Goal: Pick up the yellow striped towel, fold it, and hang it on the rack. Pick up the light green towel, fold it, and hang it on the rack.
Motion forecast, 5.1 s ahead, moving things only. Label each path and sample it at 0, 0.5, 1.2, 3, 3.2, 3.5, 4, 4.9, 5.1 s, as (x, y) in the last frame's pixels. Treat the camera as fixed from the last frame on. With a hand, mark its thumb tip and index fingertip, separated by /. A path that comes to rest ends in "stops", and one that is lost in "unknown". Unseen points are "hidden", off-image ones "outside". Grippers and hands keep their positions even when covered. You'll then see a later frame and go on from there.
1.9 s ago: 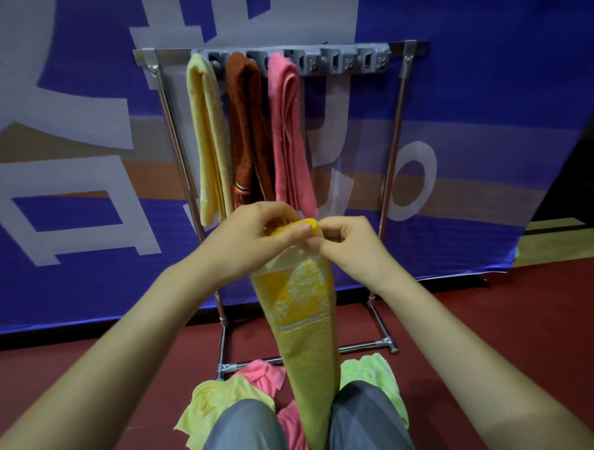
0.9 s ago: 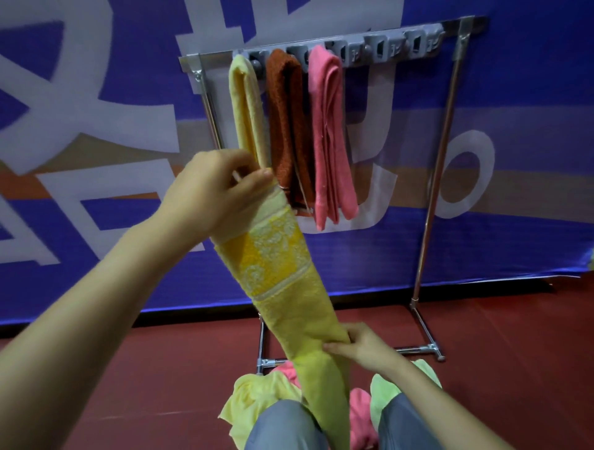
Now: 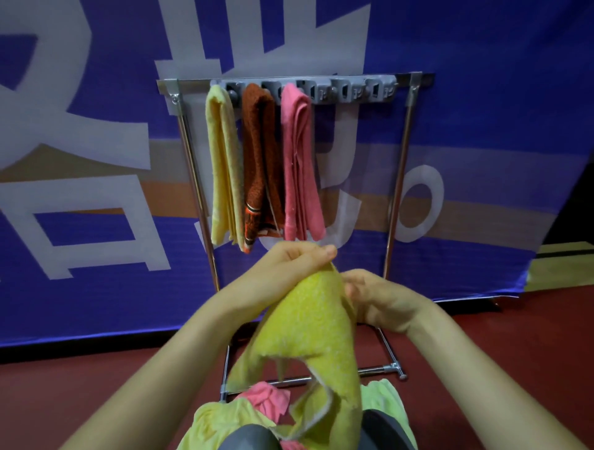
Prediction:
bright yellow towel with patterned band: (311, 334) (349, 333) (392, 196) (334, 137) (335, 163) stops
light green towel: (385, 401) (385, 401) (385, 401) (385, 401) (385, 401) (385, 401) (366, 411) (357, 398) (347, 366)
left hand: (339, 242)/(324, 275) (322, 205)/(348, 227) (376, 143)/(387, 157) unknown
right hand: (345, 290)/(312, 304) (360, 209)/(312, 219) (428, 152)/(371, 175) (340, 161)/(339, 152) (334, 262)/(330, 258) (350, 362)/(348, 364) (370, 445)/outside (349, 425)/(344, 417) (335, 373)/(326, 365)

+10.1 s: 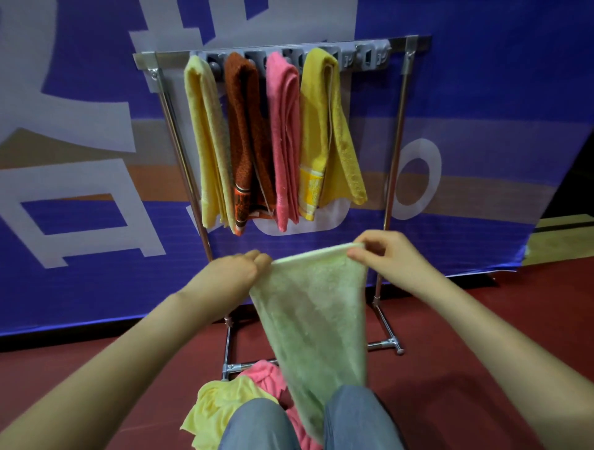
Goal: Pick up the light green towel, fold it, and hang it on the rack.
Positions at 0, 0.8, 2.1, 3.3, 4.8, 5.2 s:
light green towel: (317, 329) (318, 319) (297, 347) (284, 358) (295, 359) (298, 355)
left hand: (242, 268)/(270, 252) (258, 247)/(273, 250) (282, 264)/(295, 244) (291, 244)/(286, 249) (278, 256)/(298, 278) (303, 241)/(312, 279)
right hand: (346, 250)/(350, 256) (357, 236)/(359, 235) (312, 282)/(311, 269) (275, 263)/(302, 235) (279, 285)/(267, 292) (305, 300)/(303, 314)

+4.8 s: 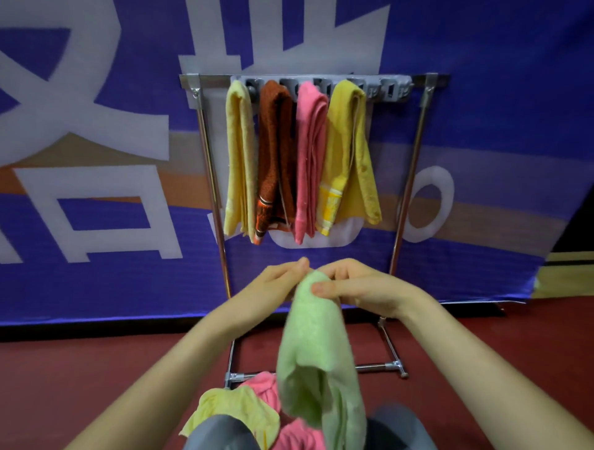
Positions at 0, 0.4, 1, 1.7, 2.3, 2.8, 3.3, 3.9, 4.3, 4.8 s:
light green towel: (318, 357) (328, 347) (353, 355) (383, 320) (412, 173) (380, 150) (373, 152) (377, 153) (378, 164) (380, 161)
left hand: (307, 263)/(323, 285) (339, 249)/(342, 284) (361, 260)/(355, 290) (389, 215)/(408, 234) (406, 116)/(421, 127) (374, 65)/(382, 83) (363, 90)/(360, 99) (351, 112)/(344, 115) (385, 79)/(380, 86) (387, 91)/(379, 102)
right hand: (309, 289)/(297, 294) (340, 299)/(332, 314) (359, 276)/(337, 298) (415, 228)/(375, 239) (424, 121)/(404, 133) (390, 77)/(381, 89) (378, 88)/(379, 99) (390, 98)/(391, 88) (394, 110)/(387, 107) (394, 100)/(389, 103)

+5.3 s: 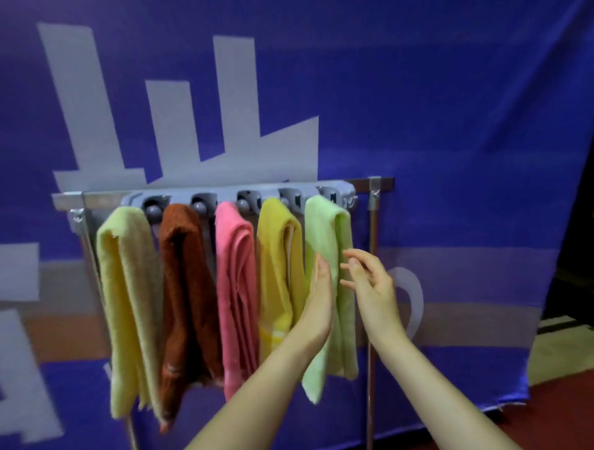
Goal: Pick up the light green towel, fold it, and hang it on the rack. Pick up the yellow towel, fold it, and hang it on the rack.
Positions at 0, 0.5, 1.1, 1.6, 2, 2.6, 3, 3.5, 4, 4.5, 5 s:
left hand: (328, 268)/(336, 270) outside outside outside outside outside outside outside outside outside outside
right hand: (347, 268)/(340, 260) outside outside outside outside outside outside outside outside outside outside

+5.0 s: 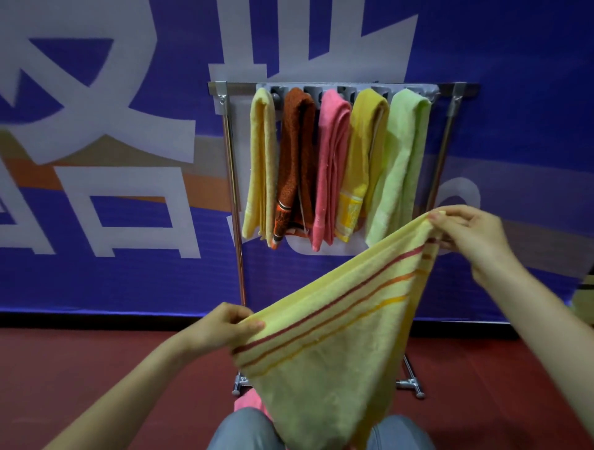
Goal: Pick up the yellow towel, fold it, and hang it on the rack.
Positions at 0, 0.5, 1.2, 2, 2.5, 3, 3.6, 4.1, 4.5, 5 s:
pale yellow towel with red and orange stripes: (334, 348) (362, 343) (319, 422) outside outside outside (288, 382) (296, 396) (262, 386) (235, 314)
left hand: (266, 320)/(258, 336) (278, 307)/(285, 320) (303, 352)/(318, 372) (295, 446)/outside (265, 449)/outside (230, 390)/(239, 405) (226, 323)/(237, 324) (308, 329)/(315, 327) (276, 349)/(279, 334) (234, 270)/(236, 268)
right hand: (429, 212)/(427, 211) (422, 246)/(424, 246) (308, 355)/(305, 356) (295, 448)/(281, 433) outside (314, 387)/(322, 393) (328, 293)/(331, 293) (311, 326)/(310, 324) (285, 340)/(275, 336) (260, 286)/(257, 267)

